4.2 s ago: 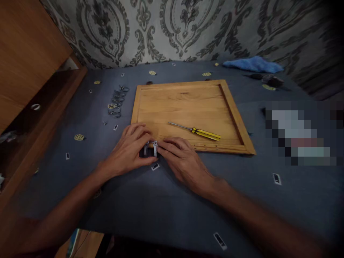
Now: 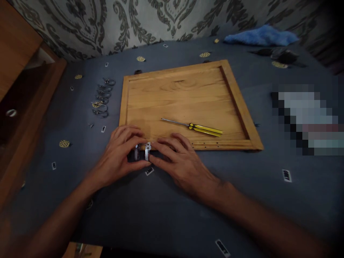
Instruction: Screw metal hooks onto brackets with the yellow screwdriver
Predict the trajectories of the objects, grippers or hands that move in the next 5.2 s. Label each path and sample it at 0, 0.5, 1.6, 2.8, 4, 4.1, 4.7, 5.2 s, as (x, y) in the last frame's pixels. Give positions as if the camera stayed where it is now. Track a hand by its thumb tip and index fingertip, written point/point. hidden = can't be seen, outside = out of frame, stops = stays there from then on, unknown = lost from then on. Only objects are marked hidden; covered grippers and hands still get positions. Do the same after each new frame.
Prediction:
left hand: (151, 159)/(148, 144) (150, 158)/(147, 144) (149, 159)/(146, 145) (152, 160)/(147, 145) (115, 129)/(116, 125) (101, 121)/(104, 118) (87, 125)/(93, 123) (89, 125)/(93, 126)
right hand: (156, 160)/(148, 157) (156, 160)/(148, 156) (159, 158)/(147, 157) (160, 158)/(147, 155) (159, 157)/(148, 156) (161, 156)/(149, 157) (168, 155)/(148, 156) (168, 155)/(148, 157)

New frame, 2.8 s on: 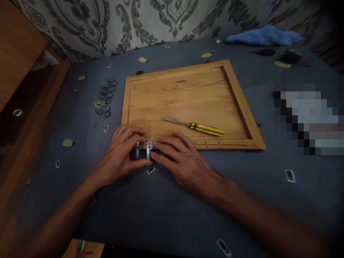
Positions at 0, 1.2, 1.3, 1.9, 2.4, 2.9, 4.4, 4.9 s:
small screw: (95, 125) hidden hidden (94, 123) (95, 125) (91, 125) (118, 129) (150, 140)
left hand: (154, 159)/(148, 144) (117, 128)/(119, 124) (104, 121)/(107, 118) (89, 124)/(95, 123) (92, 125)/(95, 126) (89, 128)/(91, 129) (118, 129)/(118, 127) (148, 139)/(150, 144)
right hand: (161, 157)/(148, 154) (160, 156)/(150, 156) (162, 156)/(150, 156) (169, 154)/(149, 155) (169, 154)/(150, 156) (169, 155)/(149, 156) (161, 156)/(148, 155) (158, 157)/(148, 155)

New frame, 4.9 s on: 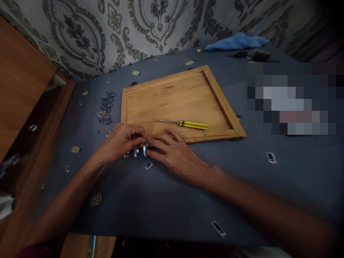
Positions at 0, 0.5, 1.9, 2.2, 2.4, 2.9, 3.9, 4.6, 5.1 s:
left hand: (144, 138)/(147, 142) (145, 140)/(146, 143) (145, 141)/(145, 143) (146, 141)/(146, 144) (147, 140)/(146, 143) (150, 159)/(145, 142) stops
right hand: (155, 154)/(147, 153) (153, 155)/(147, 154) (154, 154)/(146, 153) (154, 154)/(146, 153) (155, 154)/(146, 153) (155, 154)/(146, 153) (158, 154)/(147, 153) (183, 125)/(182, 113) (188, 123)/(189, 121)

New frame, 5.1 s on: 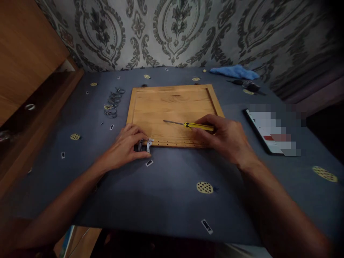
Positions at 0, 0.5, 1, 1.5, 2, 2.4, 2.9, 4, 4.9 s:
yellow and black screwdriver: (188, 125) (170, 115) (159, 120) (157, 122) (148, 120) (146, 121) (144, 125) (149, 118) (147, 121)
right hand: (192, 128)/(193, 127) (168, 93)/(181, 109) (152, 107)/(166, 115) (149, 110)/(163, 117) (131, 114)/(152, 112) (134, 122)/(152, 121) (136, 124)/(147, 125) (135, 109)/(159, 111) (133, 114)/(151, 118)

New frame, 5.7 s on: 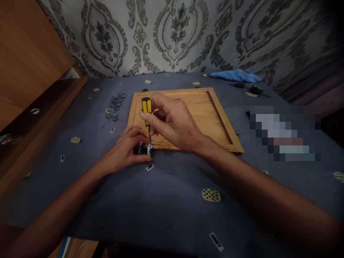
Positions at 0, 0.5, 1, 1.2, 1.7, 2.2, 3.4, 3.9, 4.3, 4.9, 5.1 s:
yellow and black screwdriver: (148, 120) (144, 120) (141, 119) (142, 118) (143, 118) (144, 117) (145, 117) (145, 116) (145, 117) (142, 118) (140, 118)
right hand: (133, 113)/(153, 118) (133, 114)/(150, 118) (131, 115)/(144, 111) (136, 116)/(146, 114) (133, 114)/(145, 111) (136, 112)/(142, 113) (135, 111)/(148, 113) (134, 111)/(148, 113) (134, 113)/(146, 114) (135, 117)/(141, 116) (133, 117)/(139, 116)

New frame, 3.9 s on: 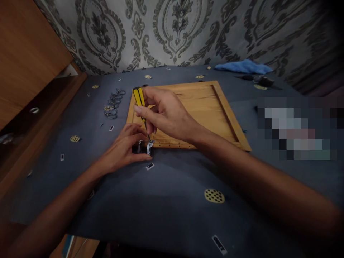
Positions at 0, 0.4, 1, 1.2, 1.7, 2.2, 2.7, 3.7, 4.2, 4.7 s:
small screw: (150, 143) (151, 143) (151, 143) (150, 143) (150, 143) (150, 143) (150, 143) (150, 144) (155, 144) (159, 145)
left hand: (156, 158)/(150, 144) (156, 158)/(150, 144) (156, 159)/(151, 143) (156, 159)/(151, 143) (155, 158)/(150, 143) (156, 158)/(151, 143) (155, 158)/(150, 144) (156, 159)/(150, 144) (155, 159)/(150, 144) (145, 153)/(149, 139)
right hand: (131, 108)/(145, 110) (131, 110)/(144, 111) (133, 114)/(139, 114) (130, 115)/(137, 114) (130, 112)/(135, 112) (130, 113)/(138, 109) (132, 111)/(141, 109) (133, 109)/(142, 109) (126, 112)/(142, 109) (126, 136)/(138, 119)

